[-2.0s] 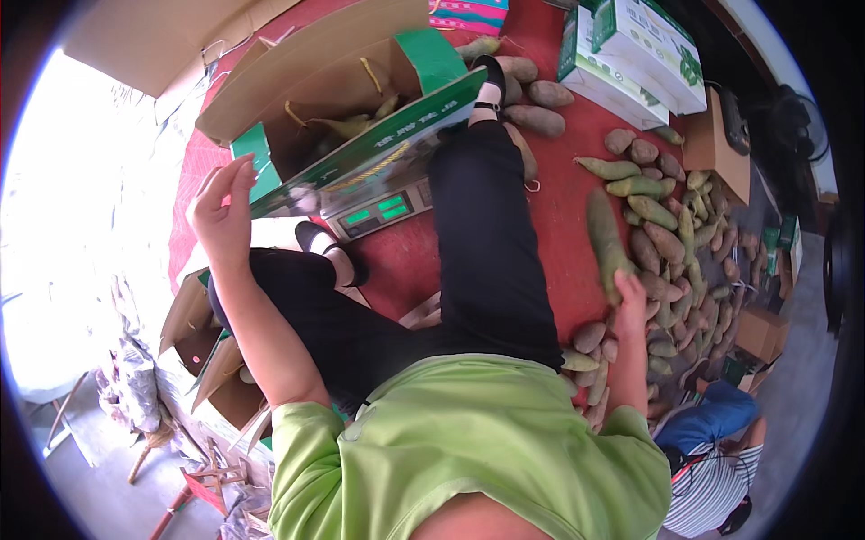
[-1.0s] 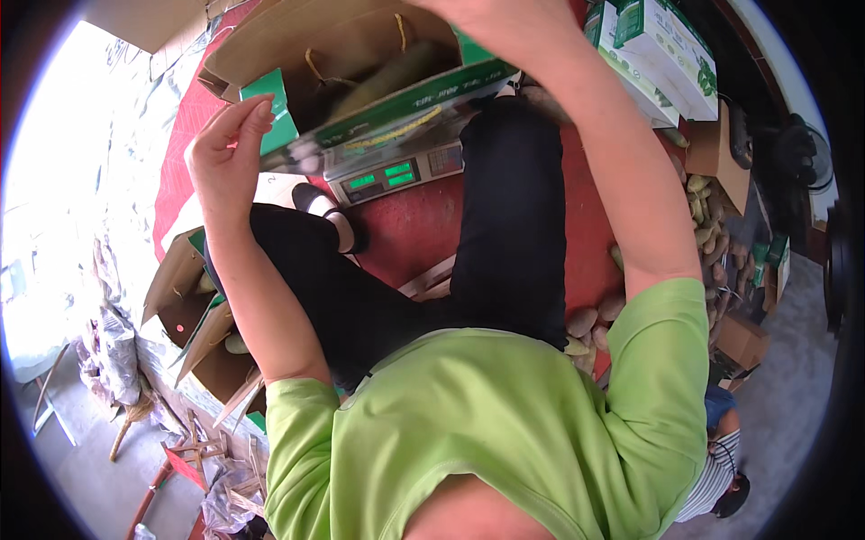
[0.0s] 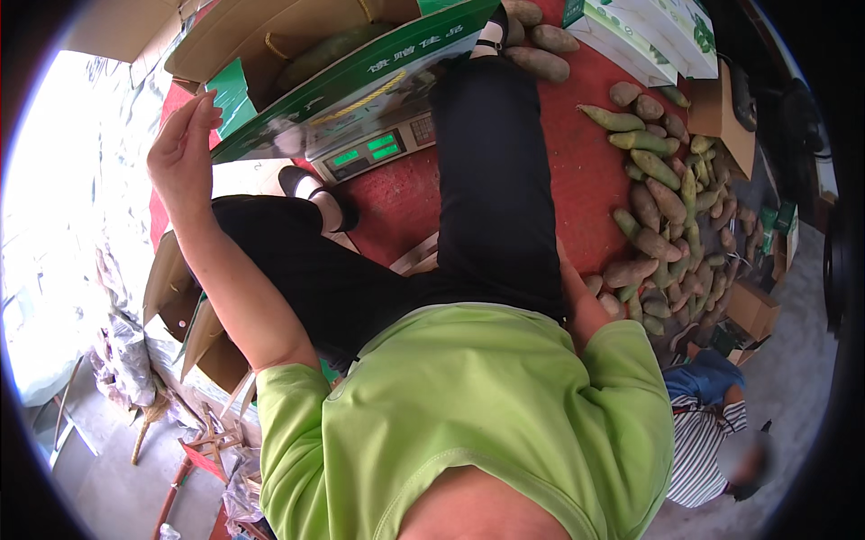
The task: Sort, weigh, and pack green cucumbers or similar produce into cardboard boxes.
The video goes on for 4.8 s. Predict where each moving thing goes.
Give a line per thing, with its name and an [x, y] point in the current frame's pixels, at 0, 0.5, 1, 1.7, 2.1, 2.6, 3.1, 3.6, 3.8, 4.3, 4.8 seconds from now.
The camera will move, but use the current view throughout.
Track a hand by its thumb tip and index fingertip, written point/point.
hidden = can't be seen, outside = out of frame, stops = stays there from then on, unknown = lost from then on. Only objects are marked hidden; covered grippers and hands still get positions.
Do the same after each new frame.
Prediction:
tapered light green radish: [612, 119] [612, 119] [612, 119] [612, 119] [620, 118] [623, 107] [637, 20] [339, 22] [292, 76] stops
left hand: [206, 103]/[210, 93] [193, 121]/[198, 110] [186, 125]/[193, 112] [188, 135]/[192, 121] [212, 122]/[210, 107] [217, 115]/[217, 99] [217, 108]/[218, 96] [209, 109]/[210, 99] [192, 114]/[199, 110] unknown
right hand: [526, 240]/[528, 238] [519, 234]/[520, 235] [535, 205]/[533, 204] [590, 115]/[587, 101] [590, 123]/[589, 120] [620, 107]/[630, 101] [698, 47]/[693, 39] outside outside outside outside

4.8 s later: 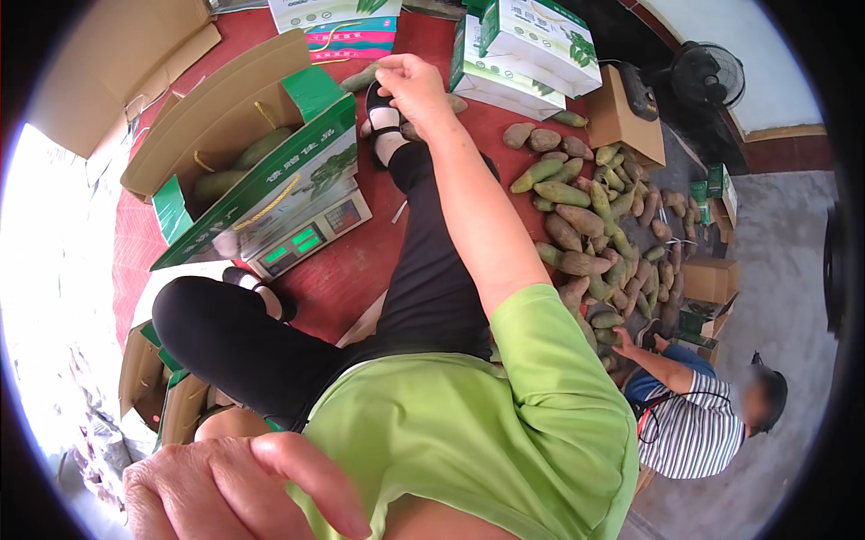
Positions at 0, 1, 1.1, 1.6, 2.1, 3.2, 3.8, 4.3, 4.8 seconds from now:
green and white cardboard gift box: [250, 162] [250, 162] [250, 162] [250, 162] [253, 154] [135, 302] [142, 305] [148, 299] [148, 299]
right hand: [379, 73]/[380, 66] [372, 73]/[373, 67] [376, 73]/[379, 65] [367, 74]/[370, 63] [330, 50]/[329, 22] [119, 223]/[118, 225] [229, 144]/[230, 142] [459, 92]/[464, 88] [487, 45]/[489, 32]

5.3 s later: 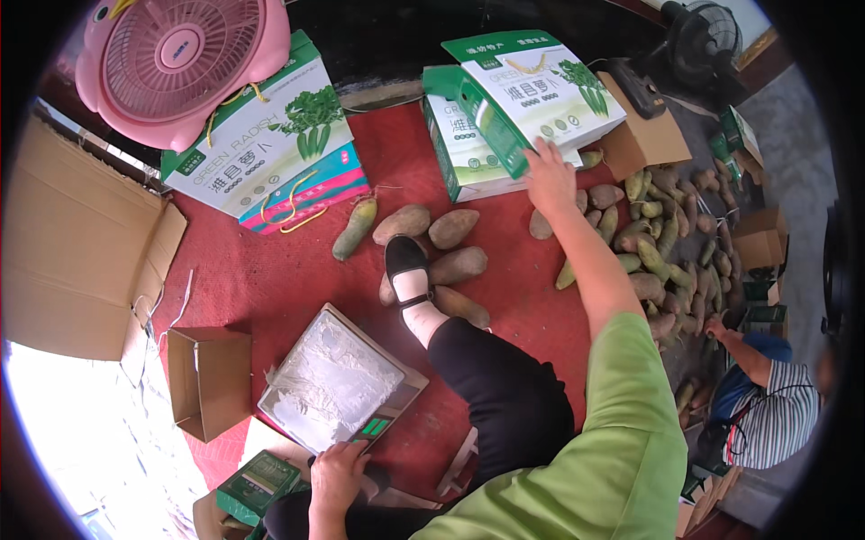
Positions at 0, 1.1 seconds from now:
green and white cardboard gift box: [534, 97] [533, 122]
right hand: [530, 179]/[530, 152] [474, 174]/[492, 155]

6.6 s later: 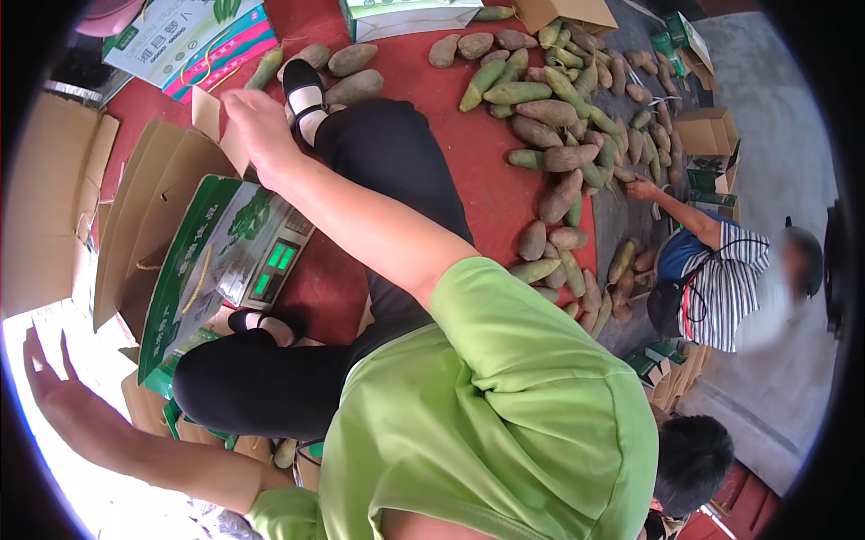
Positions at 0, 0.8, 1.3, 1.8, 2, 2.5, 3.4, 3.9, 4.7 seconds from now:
green and white cardboard gift box: [189, 250] [188, 233] [195, 217] [200, 217] [201, 209] [202, 214] [175, 210] [171, 224] [166, 246]
green radish: [481, 84] [481, 84] [481, 84] [480, 84] [483, 83] [443, 131] [450, 132] [173, 84] hidden
left hand: [38, 376]/[28, 332] [166, 312]/[161, 307] [158, 324]/[156, 326] [162, 335]/[159, 330] [162, 330]/[159, 326] [162, 334]/[159, 331] [180, 328]/[175, 309] stops
right hand: [227, 99]/[222, 100] [412, 146]/[410, 143] [438, 115]/[440, 111] [454, 115]/[462, 106] [454, 115]/[465, 104] [437, 176]/[437, 164] [452, 145]/[454, 148] [246, 96]/[232, 75] [119, 285]/[116, 273]

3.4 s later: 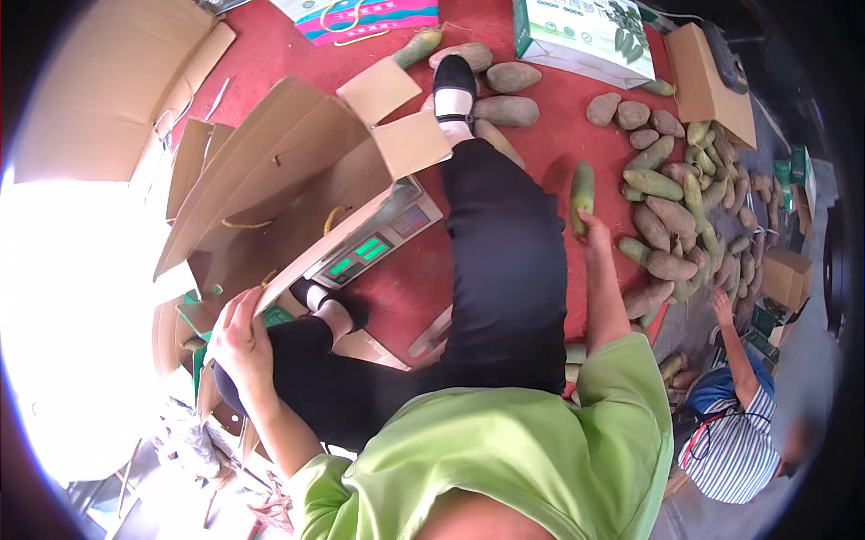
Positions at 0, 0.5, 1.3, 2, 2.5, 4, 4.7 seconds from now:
green and white cardboard gift box: [291, 196] [282, 210] [267, 230] [306, 198] [311, 202] [318, 191] [288, 218]
green radish: [582, 197] [373, 88] hidden hidden hidden hidden [318, 236]
green radish: [653, 184] [653, 184] [653, 184] [653, 184] [653, 184] [591, 209] hidden
left hand: [253, 310]/[255, 290] [254, 308]/[254, 289] [258, 310]/[261, 288] [246, 307]/[245, 293] [248, 304]/[247, 290] [249, 310]/[250, 294] [269, 322]/[270, 299]
right hand: [577, 209]/[576, 211] [455, 138]/[431, 85] [195, 254]/[194, 232] [508, 175]/[504, 168] [491, 220]/[489, 217] [580, 208]/[579, 198] [543, 246]/[552, 221]

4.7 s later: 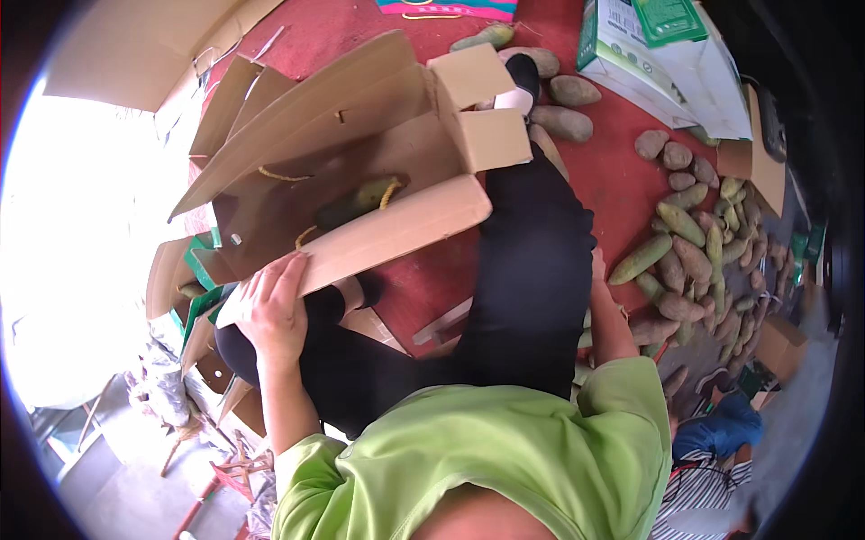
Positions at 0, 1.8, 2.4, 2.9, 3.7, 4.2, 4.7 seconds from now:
green and white cardboard gift box: [345, 175] [345, 161] [347, 164] [345, 157] [352, 159] [330, 174] [311, 164]
long thick green radish: [641, 258] [641, 258] [637, 252] [633, 257] [584, 228] [609, 123] [364, 181]
left hand: [291, 284]/[299, 258] [276, 261]/[284, 240] [271, 263]/[274, 247] [266, 264]/[269, 248] [286, 285]/[296, 258] [295, 276]/[303, 255] [292, 270]/[301, 248]
right hand: [567, 262]/[581, 240] [599, 266]/[602, 260] [611, 269]/[622, 274] [606, 260]/[616, 268] [565, 258]/[584, 246] [630, 194]/[654, 135] [398, 155]/[375, 138]

